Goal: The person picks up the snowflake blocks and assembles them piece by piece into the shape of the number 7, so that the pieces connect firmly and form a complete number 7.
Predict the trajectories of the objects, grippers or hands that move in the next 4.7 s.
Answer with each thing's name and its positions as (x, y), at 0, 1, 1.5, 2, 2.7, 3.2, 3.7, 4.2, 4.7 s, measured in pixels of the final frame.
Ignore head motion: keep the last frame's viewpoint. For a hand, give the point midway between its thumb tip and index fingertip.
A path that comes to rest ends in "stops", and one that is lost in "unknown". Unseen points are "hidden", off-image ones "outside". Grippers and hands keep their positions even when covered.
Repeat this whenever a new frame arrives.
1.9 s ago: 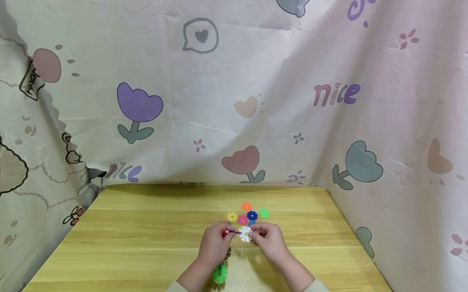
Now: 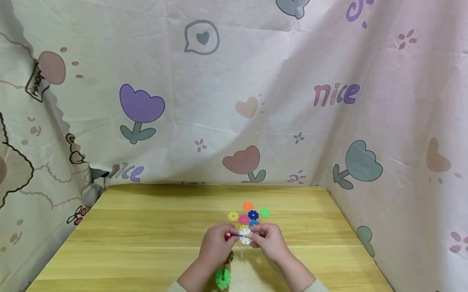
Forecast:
light blue snowflake block: (254, 223) (254, 223) (253, 223) (255, 228) (256, 230) (252, 231) stops
right hand: (244, 236) (251, 226) (250, 229) (251, 229) (252, 230) (250, 233) stops

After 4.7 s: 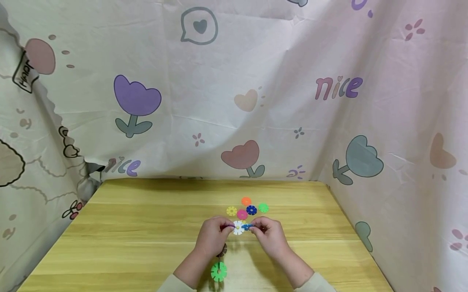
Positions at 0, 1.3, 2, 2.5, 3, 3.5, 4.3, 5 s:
chain of multicolored snowflake blocks: (222, 251) (222, 249) (220, 247) (220, 246) (215, 243) stops
light blue snowflake block: (246, 227) (245, 226) (243, 226) (242, 225) (236, 223) (235, 225) (237, 226) (239, 227)
right hand: (245, 230) (244, 229) (242, 230) (240, 229) (246, 227) (257, 213) (261, 209) (261, 210)

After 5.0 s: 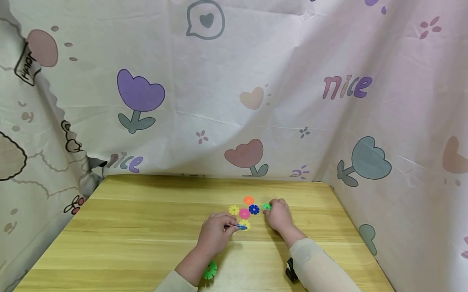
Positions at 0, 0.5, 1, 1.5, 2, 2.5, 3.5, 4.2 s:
light green snowflake block: (267, 207) (266, 212) (262, 220) (258, 224) (255, 225) (251, 226) (249, 225) (247, 226)
right hand: (264, 210) (263, 212) (258, 220) (255, 224) (253, 224) (250, 225) (248, 225) (246, 226)

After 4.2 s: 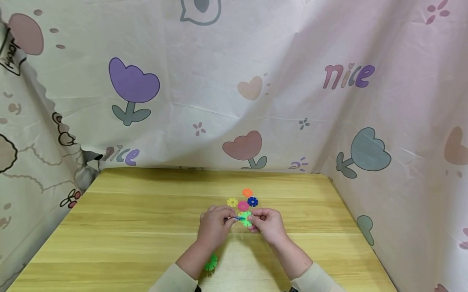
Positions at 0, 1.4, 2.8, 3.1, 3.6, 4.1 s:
light blue snowflake block: (240, 218) (228, 214) (227, 216) stops
light green snowflake block: (246, 219) (235, 215) (234, 217) stops
left hand: (233, 221) (224, 219) (222, 222) stops

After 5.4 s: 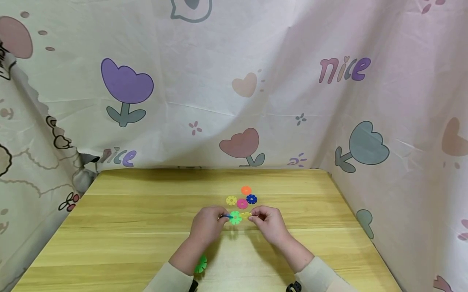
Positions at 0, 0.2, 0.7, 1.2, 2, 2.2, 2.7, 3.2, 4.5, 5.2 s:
chain of multicolored snowflake blocks: (211, 234) (211, 234) (213, 233) (214, 216) (201, 220) (200, 221) stops
yellow snowflake block: (246, 215) (246, 214) (245, 214) (246, 211) (239, 214) (238, 216) (236, 216) (237, 217) (234, 216) (234, 212)
left hand: (224, 222) (224, 221) (225, 221) (233, 214) (231, 217) (230, 218) (228, 221) (229, 221) (226, 220) (225, 216)
right hand: (245, 220) (245, 219) (244, 219) (245, 215) (249, 212) (251, 206) (249, 199) (249, 200) stops

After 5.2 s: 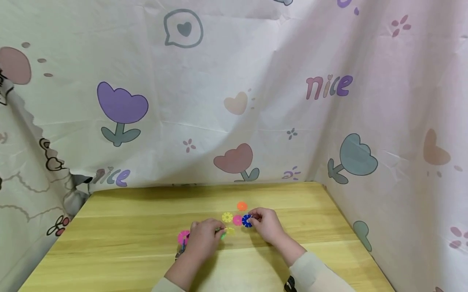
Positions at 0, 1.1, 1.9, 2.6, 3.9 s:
dark blue snowflake block: (247, 221) (240, 230) (240, 230) (238, 230) (233, 234)
right hand: (244, 220) (237, 229) (236, 228) (234, 228) (238, 212)

